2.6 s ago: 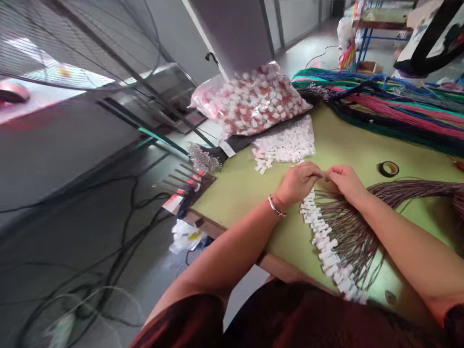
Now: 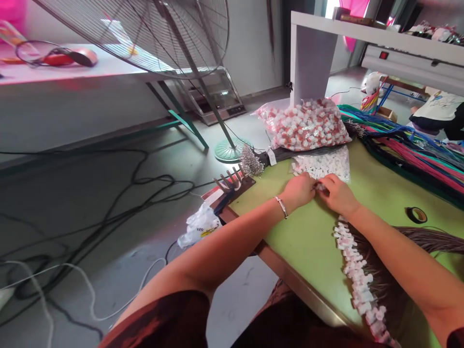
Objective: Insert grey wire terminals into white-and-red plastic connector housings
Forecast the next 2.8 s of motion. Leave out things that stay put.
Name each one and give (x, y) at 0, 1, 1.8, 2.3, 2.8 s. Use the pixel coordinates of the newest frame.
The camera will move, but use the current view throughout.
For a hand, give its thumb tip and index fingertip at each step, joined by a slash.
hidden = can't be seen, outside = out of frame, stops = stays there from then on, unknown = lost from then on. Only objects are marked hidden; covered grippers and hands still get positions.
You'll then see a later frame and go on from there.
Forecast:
handful of loose white connectors: (318, 185) (313, 186) (316, 189) (320, 160) hidden
left hand: (313, 190)/(316, 188) (291, 180)/(290, 179) (311, 194)/(315, 190) (317, 166)/(325, 160) (305, 164)/(306, 164)
right hand: (319, 190)/(317, 184) (313, 194)/(320, 183) (314, 195)/(316, 193) (321, 164)/(318, 158) (341, 160)/(332, 155)

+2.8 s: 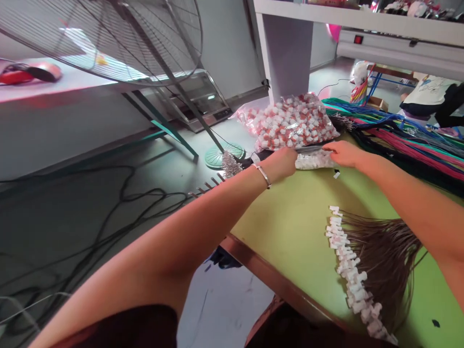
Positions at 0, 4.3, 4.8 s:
right hand: (330, 156)/(320, 152) (299, 254)/(282, 230) (298, 256)/(284, 230)

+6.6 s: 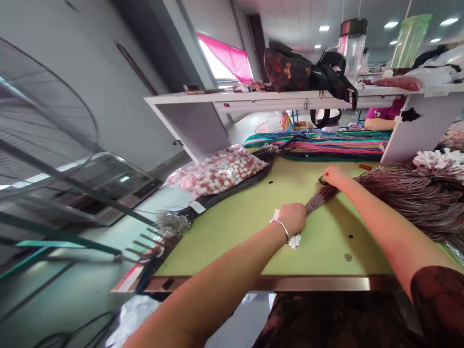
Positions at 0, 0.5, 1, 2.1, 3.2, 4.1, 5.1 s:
black tape roll: (323, 180) (326, 169) (310, 214) (302, 203) (302, 184) (306, 211) (308, 212)
left hand: (299, 223)/(301, 220) (296, 217)/(298, 215) (301, 212)/(299, 213) (300, 210)/(300, 203) (301, 208)/(302, 208) (307, 215)/(308, 210) unknown
right hand: (326, 179)/(324, 180) (323, 178)/(322, 180) (310, 217)/(311, 221) (290, 183)/(299, 191) (294, 189)/(306, 194) (306, 223)/(308, 223) (308, 209)/(313, 219)

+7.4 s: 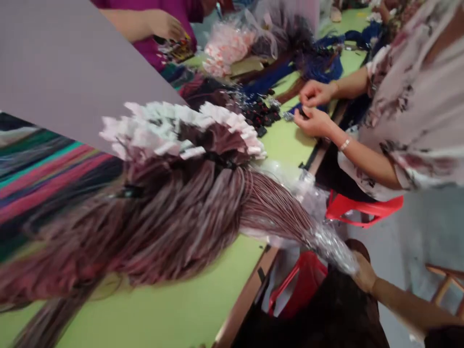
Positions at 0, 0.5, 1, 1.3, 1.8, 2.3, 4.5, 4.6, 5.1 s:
thick grey wire bundle with white connectors: (188, 184) (188, 184) (188, 184) (188, 184) (209, 176) (213, 172) hidden outside outside

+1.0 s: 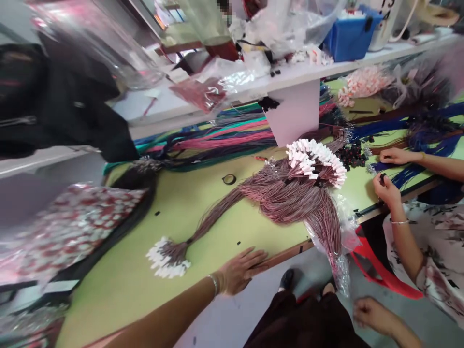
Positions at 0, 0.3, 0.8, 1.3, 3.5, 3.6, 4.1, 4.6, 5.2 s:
thick grey wire bundle with white connectors: (304, 184) (304, 184) (307, 184) (307, 181) (201, 199) (204, 206) (242, 189) (271, 186) (286, 182)
left hand: (247, 276)/(269, 266) (252, 283)/(269, 266) (296, 182)/(288, 176) (301, 162)/(298, 165) unknown
right hand: (370, 215)/(369, 218) (324, 209)/(325, 209) unknown

